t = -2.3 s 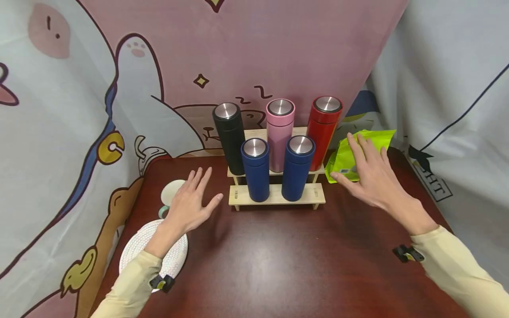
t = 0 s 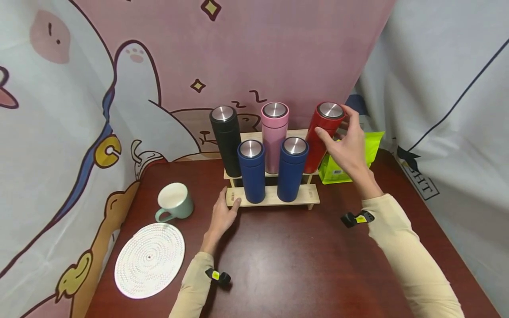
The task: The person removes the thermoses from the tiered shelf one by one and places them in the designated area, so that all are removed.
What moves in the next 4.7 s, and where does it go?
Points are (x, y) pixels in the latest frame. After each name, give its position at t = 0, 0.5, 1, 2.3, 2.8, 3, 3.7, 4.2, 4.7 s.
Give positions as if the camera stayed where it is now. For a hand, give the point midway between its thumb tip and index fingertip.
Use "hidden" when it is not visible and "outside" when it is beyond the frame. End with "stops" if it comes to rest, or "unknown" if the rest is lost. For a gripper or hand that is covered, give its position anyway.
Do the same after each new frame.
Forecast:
red thermos: (321, 137) (339, 143) (359, 151) (412, 165) (415, 168) (416, 169) (415, 170) (420, 170) (420, 170)
right hand: (334, 117) (357, 122) (379, 130) (440, 148) (446, 151) (446, 152) (453, 143) (439, 116) (401, 104)

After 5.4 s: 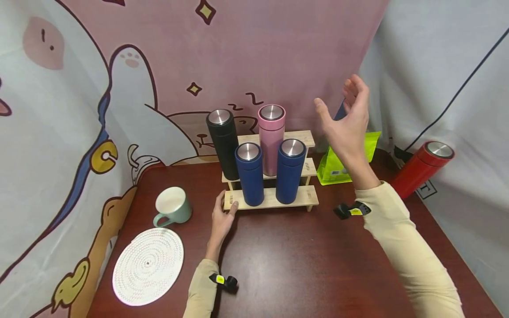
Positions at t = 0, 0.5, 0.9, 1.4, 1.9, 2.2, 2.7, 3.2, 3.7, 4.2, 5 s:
pink thermos: (271, 140) (271, 140) (271, 140) (271, 140) (281, 135) (294, 129) (311, 134) (332, 135) (354, 143) (370, 154) (381, 168)
right hand: (340, 88) (303, 93) (284, 106) (277, 117) (289, 114) (302, 112) (321, 108) (347, 106) (371, 113) (390, 128) (403, 146)

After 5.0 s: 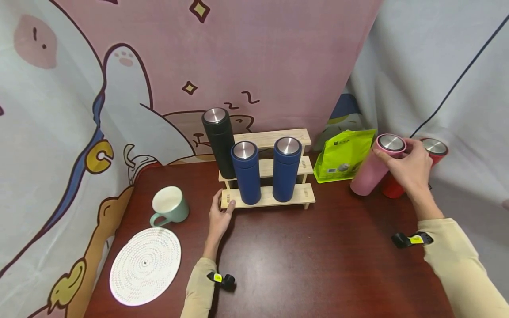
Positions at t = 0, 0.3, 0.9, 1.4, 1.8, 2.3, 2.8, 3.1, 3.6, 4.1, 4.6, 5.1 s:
black thermos: (220, 142) (220, 142) (220, 142) (220, 142) (220, 142) (220, 142) (220, 142) (220, 142) (220, 142) (221, 145) (230, 139) (247, 132)
right hand: (398, 144) (398, 149) (399, 147) (393, 122) (368, 105) (328, 89) (281, 86) (258, 90) (226, 108) (221, 117) (232, 113) (250, 109)

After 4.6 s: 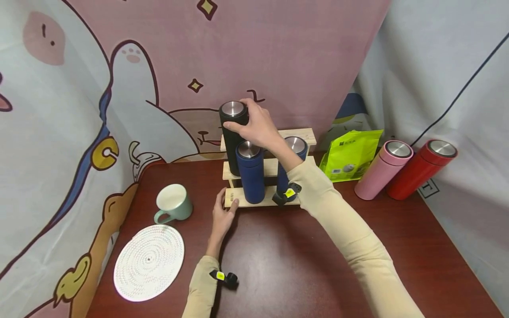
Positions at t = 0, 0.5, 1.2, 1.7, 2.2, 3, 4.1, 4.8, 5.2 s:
black thermos: (235, 138) (252, 131) (276, 132) (295, 127) (314, 132) (348, 145) (345, 170) (344, 172) (347, 165)
right hand: (238, 112) (256, 107) (284, 105) (303, 104) (325, 104) (363, 113) (359, 148) (360, 148) (349, 136)

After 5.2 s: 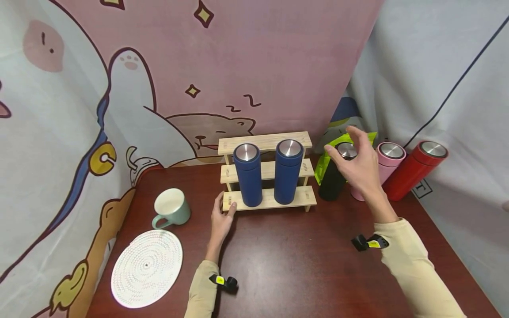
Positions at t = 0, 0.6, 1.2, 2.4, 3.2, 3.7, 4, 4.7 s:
blue thermos: (287, 172) (287, 172) (286, 172) (307, 178) (337, 188) (355, 195) (371, 199) (409, 204)
right hand: (343, 138) (309, 144) (294, 153) (321, 162) (353, 172) (374, 179) (391, 182) (439, 187)

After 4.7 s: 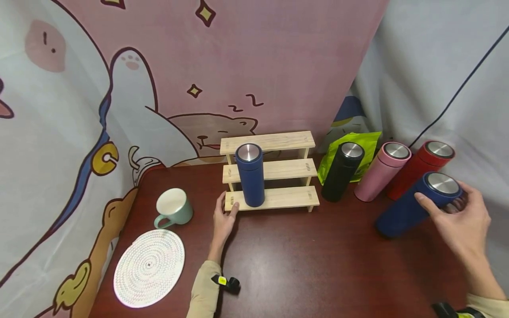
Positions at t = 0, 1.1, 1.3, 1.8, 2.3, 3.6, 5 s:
blue thermos: (415, 206) (438, 204) stops
right hand: (446, 188) (477, 189) (478, 182) (462, 151) (414, 130) (308, 131) (254, 157)

